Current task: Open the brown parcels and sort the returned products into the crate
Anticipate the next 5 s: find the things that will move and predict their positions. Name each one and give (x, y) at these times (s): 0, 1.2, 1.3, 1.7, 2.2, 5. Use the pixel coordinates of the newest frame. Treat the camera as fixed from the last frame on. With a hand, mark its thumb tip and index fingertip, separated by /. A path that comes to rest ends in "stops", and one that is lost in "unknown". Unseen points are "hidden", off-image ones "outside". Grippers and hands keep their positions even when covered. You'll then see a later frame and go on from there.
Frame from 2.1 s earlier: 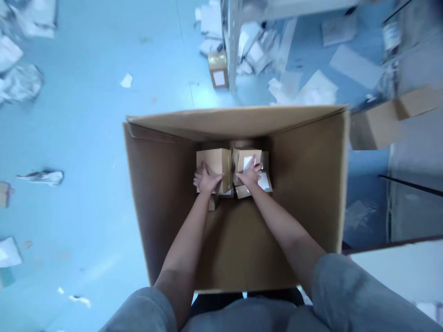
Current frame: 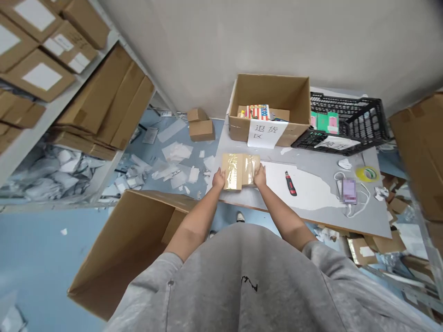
large taped brown parcel: hidden hidden hidden (187, 260) (190, 262) (237, 163)
small brown parcel with white label: hidden (187, 214) (187, 214) (196, 209) (187, 222) hidden
left hand: (224, 171)/(221, 169) (173, 254)/(166, 259) (181, 251)/(174, 257) (192, 252)/(183, 265) (194, 254)/(188, 264) (233, 173)/(226, 160)
right hand: (257, 170)/(260, 163) (175, 226)/(176, 215) (181, 224)/(182, 211) (195, 219)/(195, 207) (189, 230)/(184, 218) unknown

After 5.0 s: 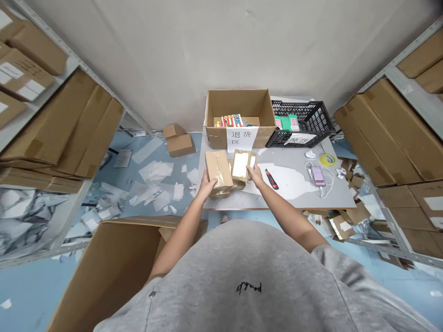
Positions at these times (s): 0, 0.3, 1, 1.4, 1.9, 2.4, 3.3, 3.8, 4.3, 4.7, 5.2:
small brown parcel with white label: hidden (251, 166) (255, 175) (259, 177) (259, 177) (259, 177) (262, 178) (259, 176) stops
red and black utility knife: (271, 179) (271, 179) (271, 179) (271, 179) (277, 169) (272, 171) (276, 177) (270, 176) (261, 178) (260, 177) (265, 175)
left hand: (217, 179)/(208, 168) (228, 170)/(217, 156) (268, 187)/(249, 174) (263, 192)/(250, 173) (257, 191)/(247, 173) (243, 182)/(240, 172) (255, 184)/(255, 172) (255, 188)/(254, 180) (253, 193)/(254, 183) stops

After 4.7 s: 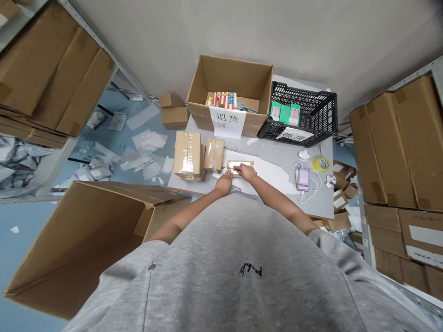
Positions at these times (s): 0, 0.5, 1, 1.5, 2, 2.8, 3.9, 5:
red and black utility knife: (239, 170) (245, 168) (259, 169) (264, 169) (257, 169) (255, 179) (255, 178) (257, 167)
left hand: (229, 185)/(232, 174) (231, 185)/(232, 173) (234, 186)/(233, 172) (233, 180)/(233, 176) (243, 170)/(244, 160) (242, 170)/(246, 163) (241, 167)/(245, 163) (247, 180)/(247, 172)
right hand: (236, 171)/(234, 168) (240, 171)/(238, 168) (258, 172)/(253, 167) (260, 171)/(260, 169) (250, 172)/(254, 171) (252, 176)/(252, 179) (252, 177)/(252, 179) (250, 169)/(255, 171)

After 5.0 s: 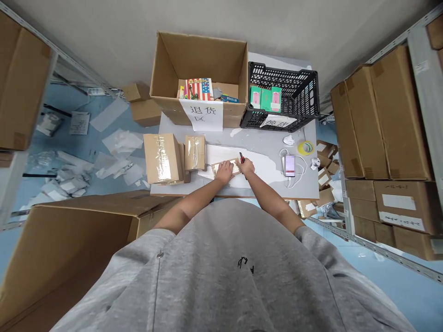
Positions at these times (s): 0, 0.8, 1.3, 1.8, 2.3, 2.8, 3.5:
red and black utility knife: (242, 160) (247, 175) (246, 176) (248, 171) (242, 171) (245, 168) (245, 169)
left hand: (233, 175)/(233, 167) (235, 174)/(234, 166) (235, 174)/(235, 168) (232, 171)/(227, 154) (228, 163)/(219, 158) (226, 173)/(229, 162) (232, 171)/(231, 161)
right hand: (236, 163)/(241, 164) (244, 173)/(243, 173) (243, 175)/(241, 176) (245, 171)/(245, 172) (233, 177)/(240, 173) (238, 170)/(242, 169) (237, 173)/(242, 170)

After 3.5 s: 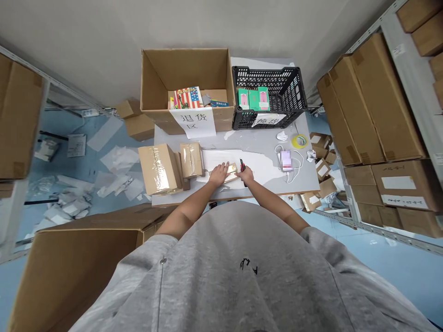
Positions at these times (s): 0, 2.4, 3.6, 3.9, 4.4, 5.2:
red and black utility knife: (243, 169) (243, 169) (241, 158) (241, 164) (244, 175) (245, 175)
left hand: (230, 173)/(228, 163) (233, 177)/(229, 165) (231, 174)/(231, 166) (236, 176)/(232, 170) (237, 173)/(235, 166) (237, 172)/(236, 168)
right hand: (235, 174)/(240, 170) (239, 168)/(240, 170) (236, 162)/(238, 161) (236, 166)/(239, 166) (243, 172)/(241, 167) (241, 173)/(239, 169)

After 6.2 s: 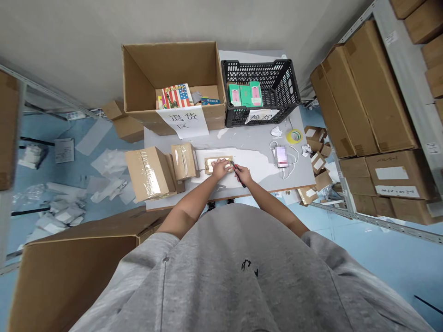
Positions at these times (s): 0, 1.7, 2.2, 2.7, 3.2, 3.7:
red and black utility knife: (238, 173) (240, 159) stops
left hand: (231, 167)/(231, 166) (217, 164)/(206, 154) (216, 170)/(210, 164) (211, 166)/(209, 164) (219, 165)/(208, 164) (221, 163)/(207, 165)
right hand: (236, 171)/(233, 167) (233, 157)/(230, 159) (230, 168)/(233, 163) (236, 163)/(234, 163) (232, 162)/(232, 158) (241, 168)/(243, 163)

